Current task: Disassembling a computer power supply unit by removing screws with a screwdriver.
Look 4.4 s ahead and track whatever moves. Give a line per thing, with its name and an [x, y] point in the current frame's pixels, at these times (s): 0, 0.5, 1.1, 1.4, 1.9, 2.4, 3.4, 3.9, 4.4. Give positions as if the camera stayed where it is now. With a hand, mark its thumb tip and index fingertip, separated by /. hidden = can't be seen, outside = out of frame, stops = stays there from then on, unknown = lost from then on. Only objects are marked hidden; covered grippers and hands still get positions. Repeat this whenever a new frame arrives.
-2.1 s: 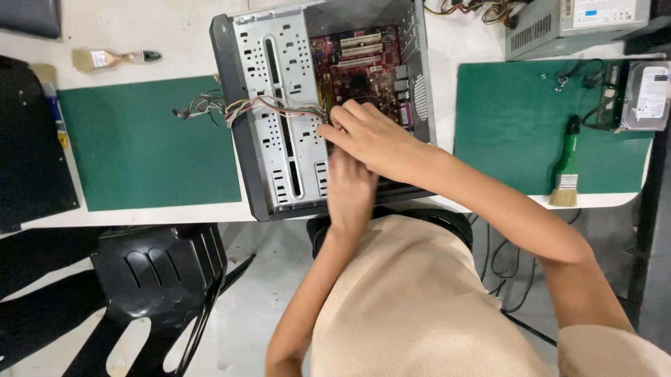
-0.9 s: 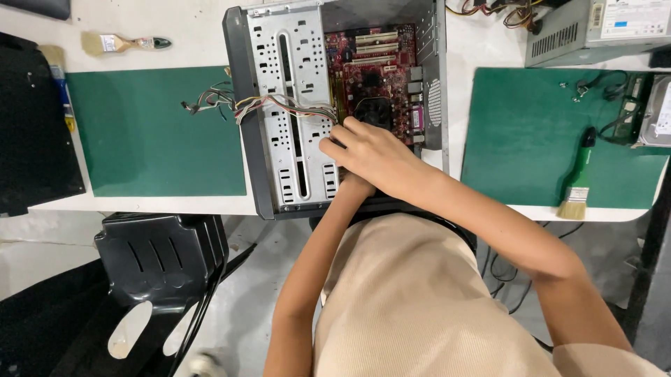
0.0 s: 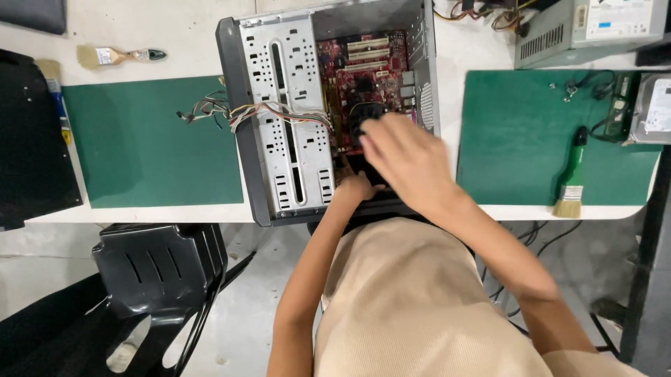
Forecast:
open computer tower case: [329, 110] [329, 110] [329, 110] [331, 116] [331, 79] outside outside outside outside
orange and black screwdriver: hidden [583, 141] [482, 166] [490, 163] [510, 164] [481, 163] [498, 164] [513, 165] [513, 165]
grey power supply unit with cables: [587, 29] [587, 29] [587, 29] [587, 29] [587, 29] [587, 29] [587, 29] [593, 31] [601, 43]
left hand: [384, 184]/[356, 169] [377, 186]/[356, 168] [406, 176]/[387, 174] [372, 220]/[368, 200] [365, 176]/[355, 163] [339, 77]/[328, 55] [345, 54]/[338, 3] unknown
right hand: [360, 137]/[362, 128] [655, 177]/[647, 179] [462, 194]/[490, 180] [474, 180]/[500, 167] [426, 145]/[433, 116] [464, 177]/[495, 164] [487, 179]/[509, 171] [593, 55]/outside [599, 72]/[594, 25]

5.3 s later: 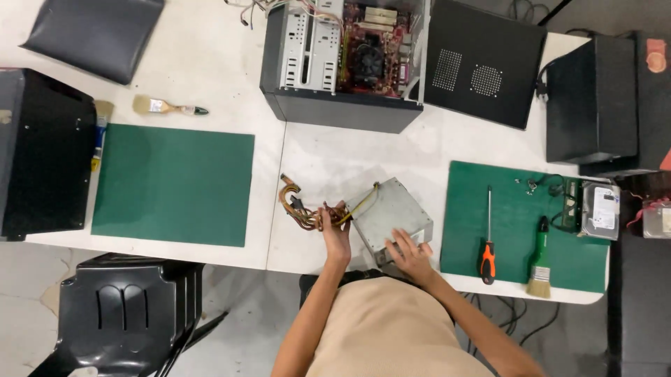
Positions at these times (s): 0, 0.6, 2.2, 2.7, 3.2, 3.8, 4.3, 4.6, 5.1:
orange and black screwdriver: [489, 241] [489, 241] [489, 241] [489, 241] [489, 241] [506, 228] [476, 190] [463, 183] [461, 186]
left hand: [322, 208]/[329, 202] [309, 196]/[331, 188] [308, 195]/[307, 193] [317, 195]/[313, 195] [321, 201]/[331, 188] [400, 217]/[402, 196] stops
right hand: [395, 246]/[383, 239] [392, 245]/[392, 228] unknown

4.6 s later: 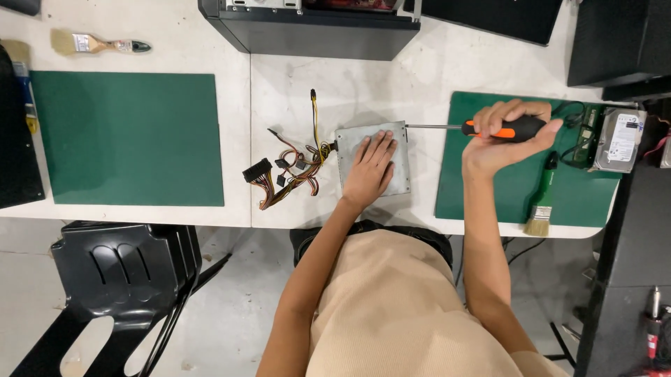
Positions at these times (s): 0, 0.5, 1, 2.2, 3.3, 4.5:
orange and black screwdriver: [472, 128] [468, 131] [467, 133] [474, 134] [475, 135] [439, 138]
right hand: [556, 124]/[511, 117] [547, 126]/[503, 120] [552, 130]/[506, 124] [565, 136]/[517, 127] [567, 141]/[519, 127] [451, 142]/[470, 165]

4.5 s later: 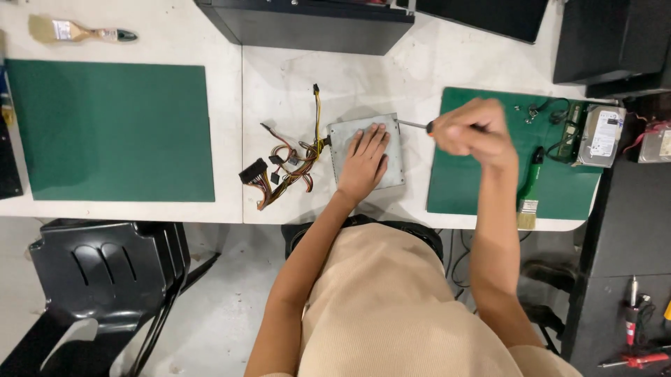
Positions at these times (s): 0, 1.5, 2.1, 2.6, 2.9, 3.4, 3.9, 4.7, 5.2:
orange and black screwdriver: [435, 129] [442, 118] [454, 114] [455, 115] [449, 117] [449, 116] [445, 113] [447, 114] [439, 114]
left hand: [387, 156]/[389, 134] [439, 129]/[443, 110] [459, 119]/[459, 105] [458, 125]/[464, 108] [455, 131]/[464, 114] [449, 121]/[452, 105] [448, 124]/[449, 106] [450, 127]/[447, 110] [453, 132]/[446, 107]
right hand: [447, 133]/[465, 156] [466, 84]/[489, 109] [468, 95]/[482, 99] [475, 89]/[493, 80] [455, 102]/[495, 64] [494, 128]/[450, 104] [445, 124]/[468, 83] [443, 142]/[468, 92] [450, 120]/[464, 95]

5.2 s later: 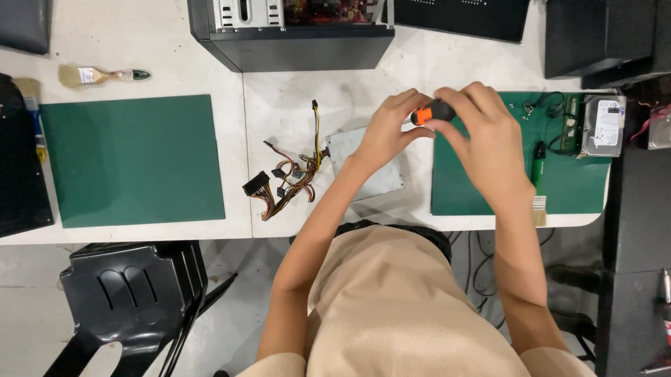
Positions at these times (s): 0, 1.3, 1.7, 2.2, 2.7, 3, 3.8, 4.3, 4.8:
orange and black screwdriver: [421, 116] [437, 128] [469, 133] [536, 204] [487, 242] [507, 250] [466, 199] [455, 194] [455, 198]
small screw: hidden hidden [394, 131] [421, 148] [447, 165] [461, 174] hidden hidden hidden
left hand: [440, 132]/[431, 109] [395, 132]/[391, 130] [397, 132]/[389, 125] [456, 164]/[450, 159] [455, 189]/[448, 183] [459, 163]/[449, 156] [394, 191]/[404, 165] stops
right hand: [429, 119]/[439, 95] [430, 160]/[438, 98] [499, 138]/[495, 130] [528, 236]/[530, 227] [481, 271]/[483, 260] [495, 279]/[504, 274] [544, 209]/[506, 204] [516, 193]/[489, 192] [517, 196]/[490, 197]

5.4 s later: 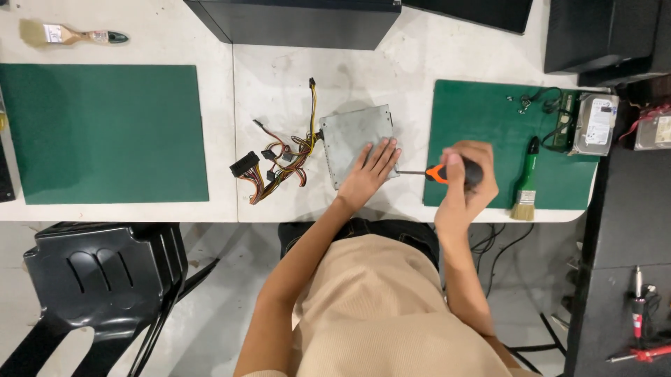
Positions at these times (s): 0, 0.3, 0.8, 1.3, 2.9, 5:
orange and black screwdriver: [436, 173] [436, 185] [450, 173] [429, 182] [412, 159] hidden
left hand: [388, 173]/[400, 151] [389, 174]/[400, 151] [386, 171]/[399, 150] [377, 167]/[400, 148] [415, 171]/[409, 168] unknown
right hand: [454, 150]/[446, 154] [445, 199]/[445, 194] [487, 149]/[485, 163] [439, 222]/[459, 222] [442, 202]/[487, 152] unknown

